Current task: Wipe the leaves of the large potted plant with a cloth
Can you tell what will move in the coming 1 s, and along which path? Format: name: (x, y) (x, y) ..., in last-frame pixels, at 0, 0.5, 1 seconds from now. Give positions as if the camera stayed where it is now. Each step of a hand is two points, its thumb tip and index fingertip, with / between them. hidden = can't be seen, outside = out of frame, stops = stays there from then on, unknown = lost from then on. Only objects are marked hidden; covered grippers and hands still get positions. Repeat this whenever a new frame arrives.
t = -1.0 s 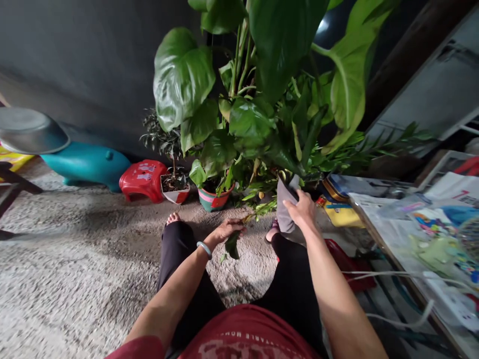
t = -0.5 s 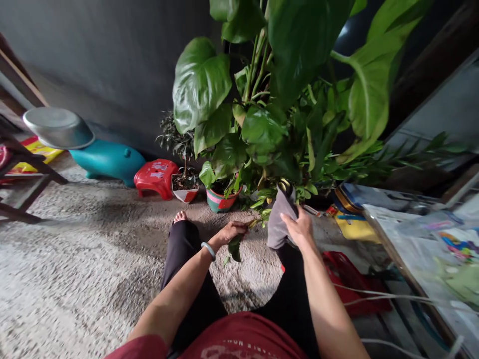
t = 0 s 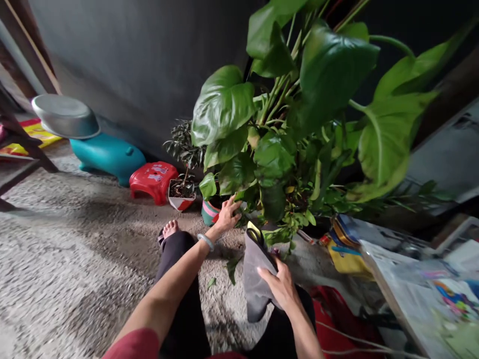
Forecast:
grey cloth: (258, 253) (233, 260) (233, 260)
left hand: (238, 217)/(241, 206) (222, 199)/(234, 203) (220, 201)/(222, 204)

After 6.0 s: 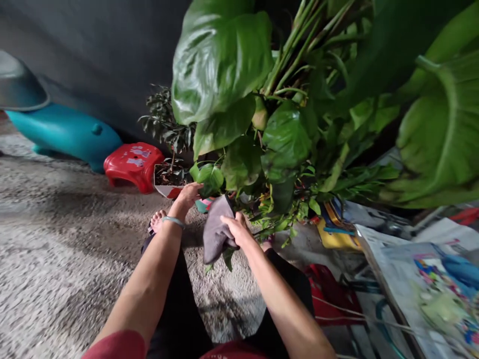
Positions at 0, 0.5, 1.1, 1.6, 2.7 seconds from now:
grey cloth: (217, 229) (235, 246) (273, 286) (279, 291) (297, 298)
left hand: (206, 185)/(205, 185) (227, 201)/(227, 201) (259, 253)/(253, 248) (263, 271)/(260, 253) (254, 267)/(252, 253)
right hand: (222, 213)/(226, 212) (243, 234)/(245, 233) (280, 273)/(279, 263) (288, 278)/(285, 268) (305, 292)/(296, 278)

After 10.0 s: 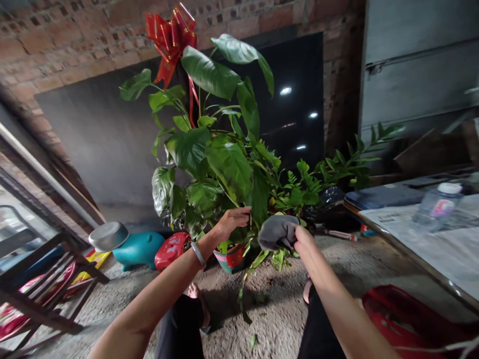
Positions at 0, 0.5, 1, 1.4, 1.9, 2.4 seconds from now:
grey cloth: hidden (268, 225) (304, 245) (252, 196) (254, 194) (237, 197)
left hand: (252, 218)/(252, 210) (249, 223)/(251, 213) (229, 182)/(224, 170) (231, 187)/(230, 184) (227, 189)/(225, 189) (225, 185)/(232, 188)

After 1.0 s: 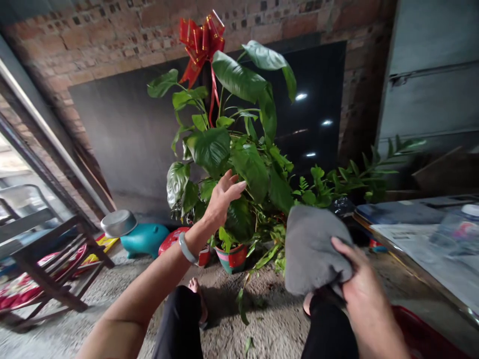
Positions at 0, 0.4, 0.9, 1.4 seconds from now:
grey cloth: (314, 250) (267, 196) (268, 195) (251, 197)
left hand: (246, 181)/(240, 169) (245, 186)/(244, 184) (240, 188)/(238, 188) (239, 184)/(246, 187)
right hand: (329, 239)/(329, 234) (282, 183)/(286, 186) (274, 187)/(279, 186) (261, 180)/(264, 180)

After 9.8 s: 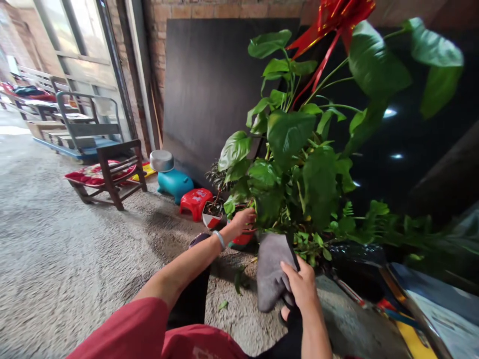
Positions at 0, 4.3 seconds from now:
grey cloth: (274, 270) (384, 203)
left hand: (255, 206)/(256, 210) (312, 198)/(309, 191)
right hand: (284, 259)/(283, 258) (388, 213)/(389, 213)

